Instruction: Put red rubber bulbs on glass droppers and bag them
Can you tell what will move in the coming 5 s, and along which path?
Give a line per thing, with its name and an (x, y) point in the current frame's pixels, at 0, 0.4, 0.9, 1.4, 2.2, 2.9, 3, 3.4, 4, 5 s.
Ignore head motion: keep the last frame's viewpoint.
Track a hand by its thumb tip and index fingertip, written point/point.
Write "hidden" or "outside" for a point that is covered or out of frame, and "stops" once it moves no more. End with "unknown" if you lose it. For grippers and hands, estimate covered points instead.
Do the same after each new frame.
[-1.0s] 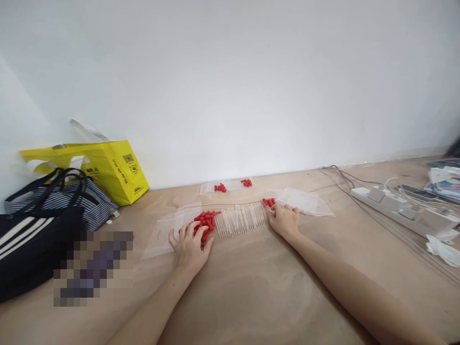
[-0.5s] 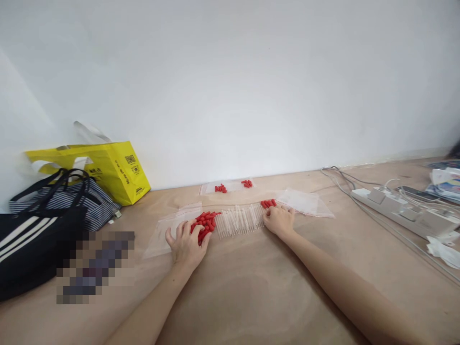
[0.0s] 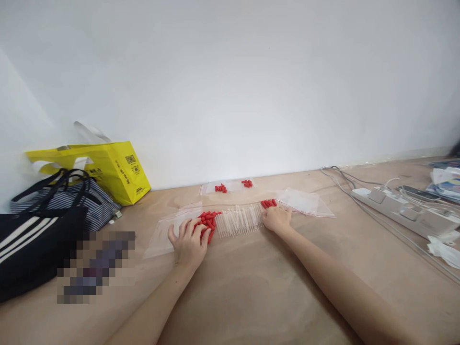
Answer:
red rubber bulb: hidden (230, 251) (232, 250) (232, 245) (236, 256) (235, 256) (232, 254) (233, 256) (232, 251) (265, 203)
glass dropper tube: hidden (251, 243) (247, 253) (243, 242) (243, 255) (243, 254) (242, 253) (243, 253) (243, 250) hidden
left hand: (208, 228)/(206, 230) (236, 251)/(233, 252) (231, 249)/(235, 250) (232, 245)/(236, 245) (237, 253)/(239, 258) (239, 254)/(240, 259) (239, 254)/(239, 255) (237, 255)/(236, 258) (234, 252)/(235, 248) (208, 248)/(204, 249)
right hand: (267, 212)/(269, 217) (259, 242)/(263, 242) (252, 251)/(256, 249) (250, 242)/(249, 245) (250, 252)/(246, 255) (246, 251)/(245, 255) (245, 251)/(244, 253) (250, 251)/(251, 255) (250, 251)/(249, 252) (268, 211)/(269, 214)

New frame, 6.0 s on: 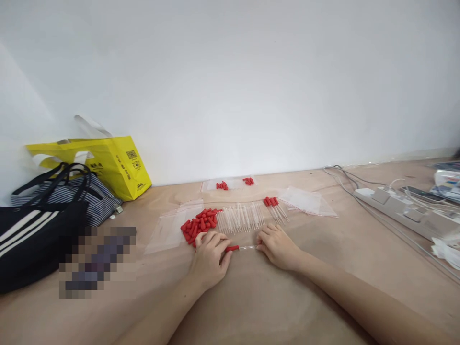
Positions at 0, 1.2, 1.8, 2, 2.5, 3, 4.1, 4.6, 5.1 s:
red rubber bulb: (232, 249) (234, 244) (235, 250) (237, 253) (238, 256) (235, 248) (238, 234) (266, 201) (264, 203)
glass dropper tube: (249, 247) (243, 244) (242, 249) (244, 252) (244, 255) (246, 246) (250, 236) hidden hidden
left hand: (230, 251)/(234, 247) (233, 244)/(239, 242) (237, 249)/(240, 252) (239, 251)/(242, 256) (239, 251)/(241, 257) (235, 249)/(238, 246) (232, 245)/(232, 233) (208, 250)/(204, 246) (202, 246)/(202, 250)
right hand: (259, 246)/(260, 247) (251, 248)/(244, 245) (256, 249)/(247, 247) (258, 251)/(248, 251) (253, 252)/(245, 253) (251, 245)/(250, 244) (254, 233)/(253, 235) (272, 207)/(272, 207) (268, 208)/(268, 210)

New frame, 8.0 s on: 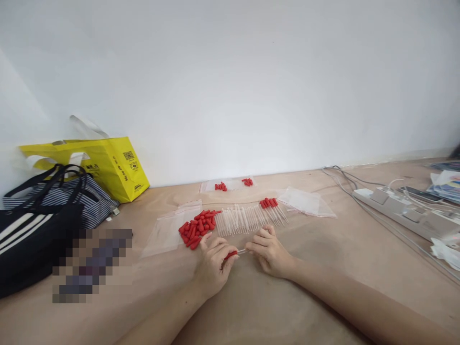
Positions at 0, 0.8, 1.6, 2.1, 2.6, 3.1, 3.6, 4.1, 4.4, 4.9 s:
red rubber bulb: (231, 254) (233, 252) (263, 204) hidden hidden hidden hidden hidden hidden hidden
glass dropper tube: hidden hidden hidden hidden (257, 210) (248, 249) (248, 250) (245, 240) (241, 243) (243, 250)
left hand: (235, 253)/(238, 257) (231, 252)/(233, 257) (216, 244)/(216, 236) (206, 236)/(205, 232) (210, 226)/(214, 226) (223, 246)/(231, 249) (229, 251)/(225, 243) (230, 246)/(232, 247) (230, 245)/(232, 245) (235, 249)/(237, 251)
right hand: (255, 249)/(246, 252) (250, 250)/(247, 250) (268, 210)/(268, 211) (265, 212)/(265, 215) (261, 214)/(262, 218) (258, 250)/(262, 249) (254, 249)/(259, 248) (254, 243)/(249, 243) (250, 248)/(247, 248) (253, 251)/(249, 254)

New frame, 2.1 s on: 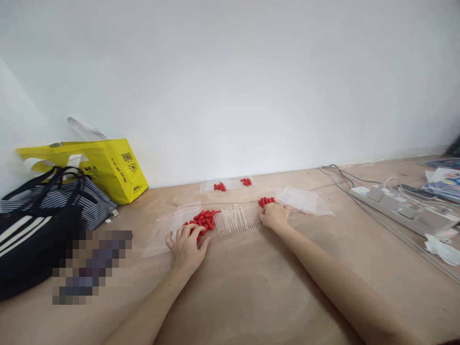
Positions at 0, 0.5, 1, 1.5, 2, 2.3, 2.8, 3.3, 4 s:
red rubber bulb: hidden hidden (228, 244) (231, 247) (229, 244) (228, 244) (230, 250) (233, 253) (231, 242)
glass dropper tube: hidden (256, 210) (247, 248) (247, 249) (244, 240) (241, 243) (242, 249) (242, 251) (244, 242)
left hand: (206, 236)/(204, 232) (210, 227)/(214, 226) (223, 246)/(230, 249) (229, 250)/(225, 242) (229, 245)/(231, 246) (230, 244)/(232, 244) (234, 248)/(236, 251) (237, 251)/(240, 254) (230, 244)/(231, 238)
right hand: (264, 211)/(264, 215) (260, 214)/(261, 218) (257, 249)/(261, 248) (254, 248)/(258, 247) (253, 242)/(248, 243) (250, 247)/(246, 247) (252, 250)/(248, 253) (251, 249)/(245, 254) (253, 242)/(253, 245)

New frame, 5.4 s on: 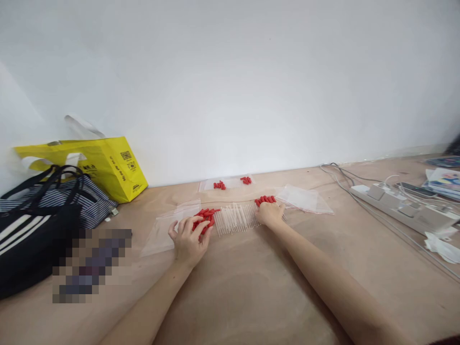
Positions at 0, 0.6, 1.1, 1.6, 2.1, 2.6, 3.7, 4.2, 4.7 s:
red rubber bulb: hidden (229, 251) (227, 245) (229, 241) (231, 248) (234, 249) (231, 248) (250, 203) (258, 201)
glass dropper tube: hidden (247, 243) (242, 243) (239, 241) (242, 247) (244, 249) (242, 248) (257, 212) hidden
left hand: (210, 227)/(210, 225) (227, 256)/(230, 248) (229, 247)/(231, 246) (230, 243)/(233, 241) (236, 249)/(236, 252) (239, 250)/(238, 254) (236, 249)/(237, 252) (213, 232)/(211, 220) (203, 231)/(203, 225)
right hand: (260, 211)/(261, 213) (256, 245)/(260, 244) (249, 242)/(252, 243) (246, 243)/(247, 247) (248, 246)/(251, 251) (248, 247)/(249, 253) (244, 245)/(245, 254) (263, 218)/(261, 220) (265, 211)/(264, 213)

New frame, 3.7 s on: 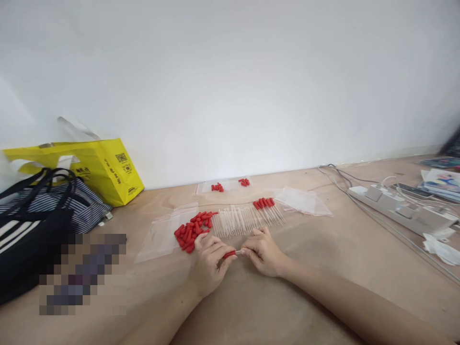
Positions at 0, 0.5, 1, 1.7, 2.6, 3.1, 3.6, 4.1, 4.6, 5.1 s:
red rubber bulb: (229, 254) (248, 206) (257, 204) stops
glass dropper tube: (240, 252) (256, 215) hidden hidden hidden hidden hidden hidden hidden hidden
left hand: (234, 254)/(235, 256) (210, 236)/(208, 224) (201, 235)/(200, 229) (203, 232)/(205, 232) (232, 253)/(233, 254) (230, 249)/(231, 249) (230, 248)/(234, 249) (233, 253)/(236, 258) (236, 253)/(238, 259) (235, 253)/(238, 251)
right hand: (242, 249)/(244, 259) (262, 221)/(259, 223) (263, 213)/(263, 215) (261, 214)/(260, 215) (252, 249)/(255, 249) (251, 245)/(251, 248) (249, 249)/(245, 251) (257, 251)/(249, 254) (246, 253)/(243, 255) (249, 251)/(245, 253)

